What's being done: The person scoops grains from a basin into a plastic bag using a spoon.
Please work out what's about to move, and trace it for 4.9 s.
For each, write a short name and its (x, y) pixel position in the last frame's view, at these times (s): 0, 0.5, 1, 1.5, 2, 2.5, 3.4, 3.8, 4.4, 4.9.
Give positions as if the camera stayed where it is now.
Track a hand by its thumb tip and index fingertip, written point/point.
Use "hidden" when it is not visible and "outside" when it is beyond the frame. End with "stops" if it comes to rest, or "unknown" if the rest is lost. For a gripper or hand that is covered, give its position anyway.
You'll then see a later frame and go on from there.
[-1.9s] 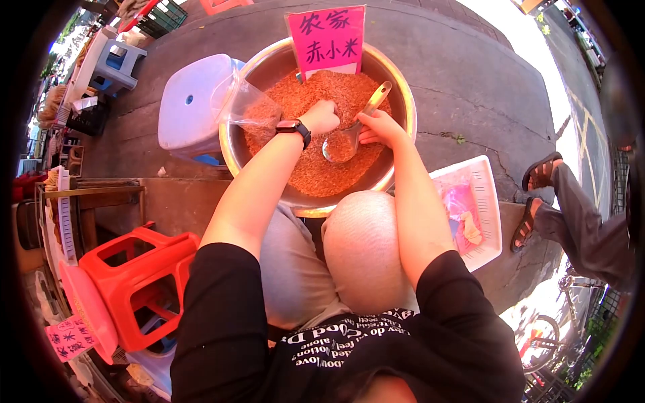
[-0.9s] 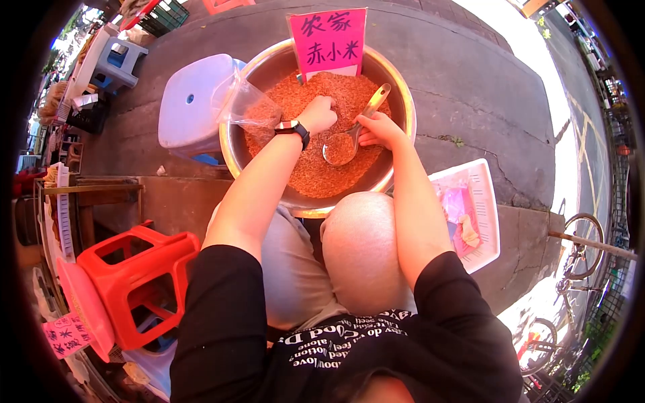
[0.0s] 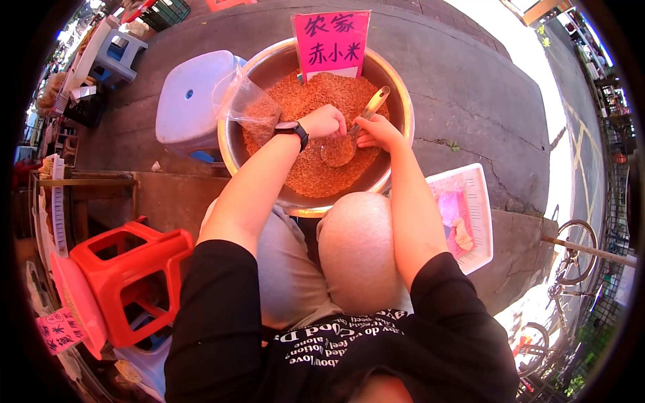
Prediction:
metal serving spoon: (354, 131) (354, 123) (343, 72) (304, 70) (296, 72) (294, 71) (353, 77) (362, 122) (357, 127) (356, 127)
clear plastic bag: (249, 105) (249, 105) (244, 112) (242, 111) (252, 116) (267, 113) (251, 105) stops
left hand: (333, 128)/(343, 133) (316, 82)/(329, 84) (225, 66)/(228, 58) (216, 103)/(215, 116) (235, 101)/(235, 112) (255, 106)/(256, 117) (213, 99)/(217, 112) (203, 78)/(206, 75) (322, 117)/(330, 113) (321, 113)/(328, 112)
right hand: (356, 119)/(354, 124) (358, 109)/(355, 115) (356, 56)/(347, 60) (315, 57)/(314, 55) (297, 63)/(302, 60) (297, 67)/(304, 63) (361, 71)/(359, 70) (367, 109)/(368, 110) (360, 115)/(360, 116) (359, 116)/(360, 117)

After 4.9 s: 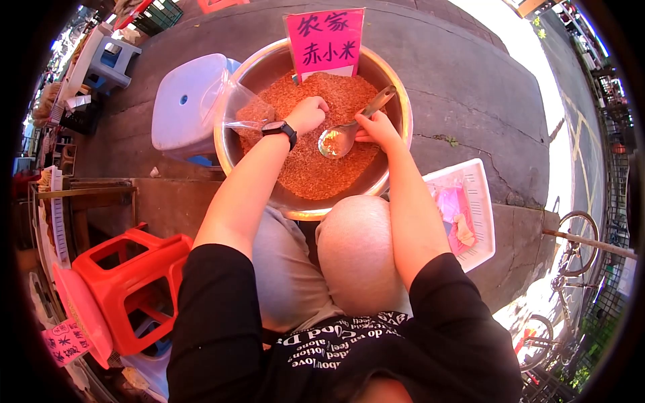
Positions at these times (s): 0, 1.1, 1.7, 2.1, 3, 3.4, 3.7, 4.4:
left hand: (318, 114)/(325, 112) (326, 128)/(336, 128) (327, 120)/(337, 115) (326, 117)/(334, 111) (325, 124)/(330, 127) (323, 114)/(326, 110) (322, 116)/(328, 110) (329, 107)/(333, 110)

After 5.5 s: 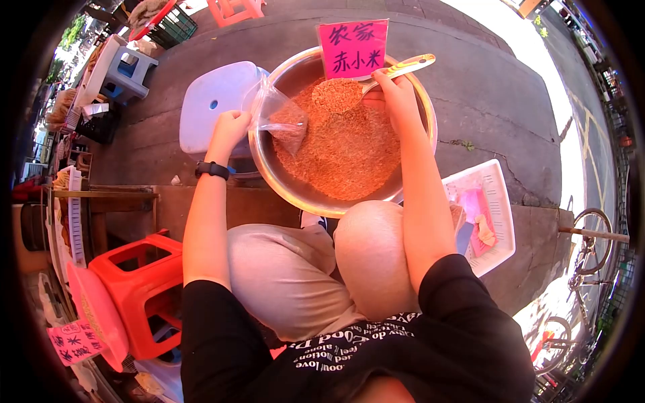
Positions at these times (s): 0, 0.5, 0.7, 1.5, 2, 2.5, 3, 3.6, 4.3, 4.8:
metal serving spoon: (369, 86) (349, 77) (345, 81) (340, 73) (387, 99) (386, 129) (383, 135) stops
clear plastic bag: (279, 117) (296, 121) (298, 121) (316, 107) (278, 118) (275, 114) stops
left hand: (250, 112)/(247, 125) (287, 107)/(288, 122) (291, 107)/(293, 125) (312, 115)/(308, 129) (233, 116)/(235, 125) (222, 85)/(222, 81) (342, 124)/(347, 109) (344, 126)/(351, 120) (350, 121)/(355, 115) (358, 136)/(365, 135)
right hand: (376, 71)/(372, 73) (356, 65)/(351, 64) (349, 69)/(348, 69) (343, 71)/(346, 64) (393, 86)/(392, 91) (391, 117)/(388, 119) (387, 122)/(386, 126) stops

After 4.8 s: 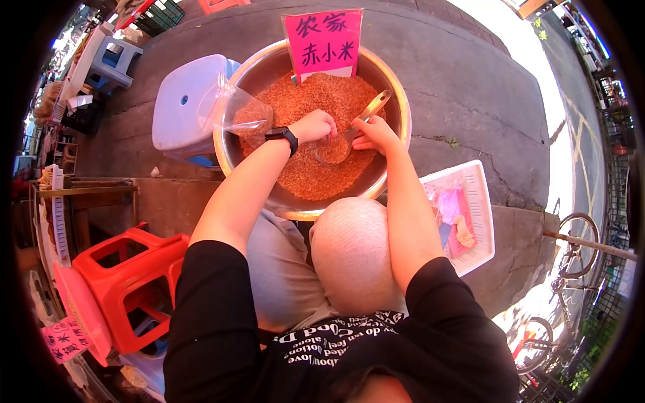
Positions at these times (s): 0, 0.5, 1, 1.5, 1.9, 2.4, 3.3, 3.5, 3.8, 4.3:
metal serving spoon: (352, 133) (351, 133) (351, 134) (351, 133) (352, 132) (351, 130) (351, 133) (352, 131) (353, 128) (338, 98)
left hand: (326, 134)/(335, 132) (332, 119)/(336, 106) (319, 119)/(323, 116) (326, 128)/(329, 127) (325, 124)/(324, 126) (333, 121)/(339, 119) (332, 103)/(340, 107) (314, 99)/(320, 99) (231, 71)/(230, 66) (212, 100)/(213, 110)
right hand: (354, 121)/(355, 125) (353, 121)/(355, 125) (352, 123)/(352, 127) (354, 122)/(354, 127) (355, 120)/(355, 124) (354, 120)/(353, 125) (354, 121)/(354, 125) (354, 120)/(352, 125) (359, 117)/(355, 121) (352, 84)/(345, 87)

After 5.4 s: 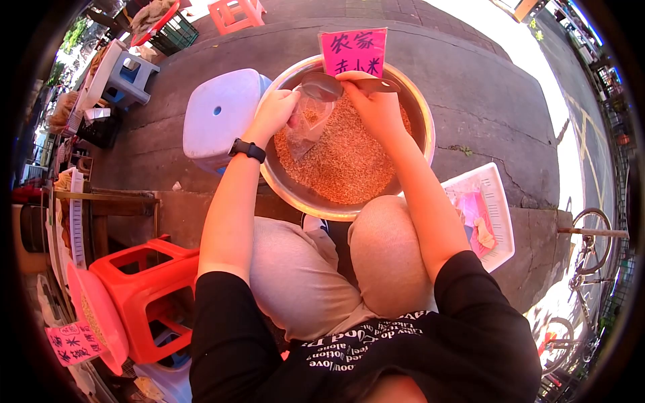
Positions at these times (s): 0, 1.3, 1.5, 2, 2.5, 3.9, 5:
metal serving spoon: (345, 87) (381, 140) (382, 131) stops
clear plastic bag: (306, 121) (277, 117) stops
left hand: (297, 92)/(295, 111) (343, 122)/(349, 117) (345, 121)/(349, 115) (347, 123)/(353, 118) (355, 121)/(362, 117) (357, 114)/(363, 109) (365, 126)/(373, 127)
right hand: (348, 86)/(342, 79) (384, 128)/(382, 130) (386, 122)/(385, 123) stops

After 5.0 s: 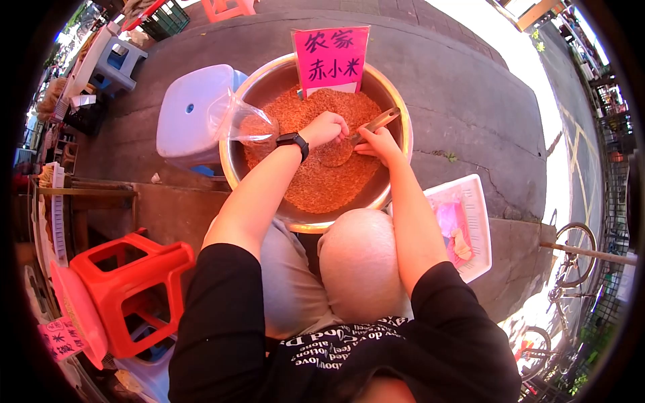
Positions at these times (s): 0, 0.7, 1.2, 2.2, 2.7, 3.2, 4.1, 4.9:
metal serving spoon: (354, 138) (357, 132) (360, 128) (310, 91) (307, 92) (356, 89) (356, 148) (355, 149)
clear plastic bag: (245, 123) (245, 123) (249, 128) (259, 141) (258, 138) (246, 132) (248, 142) (248, 142)
left hand: (337, 132)/(346, 133) (317, 90)/(323, 86) (212, 99)/(206, 100) (255, 93)/(253, 105) (258, 94)/(254, 106) (219, 99)/(219, 108) (276, 92)/(281, 87) (325, 135)/(334, 130)

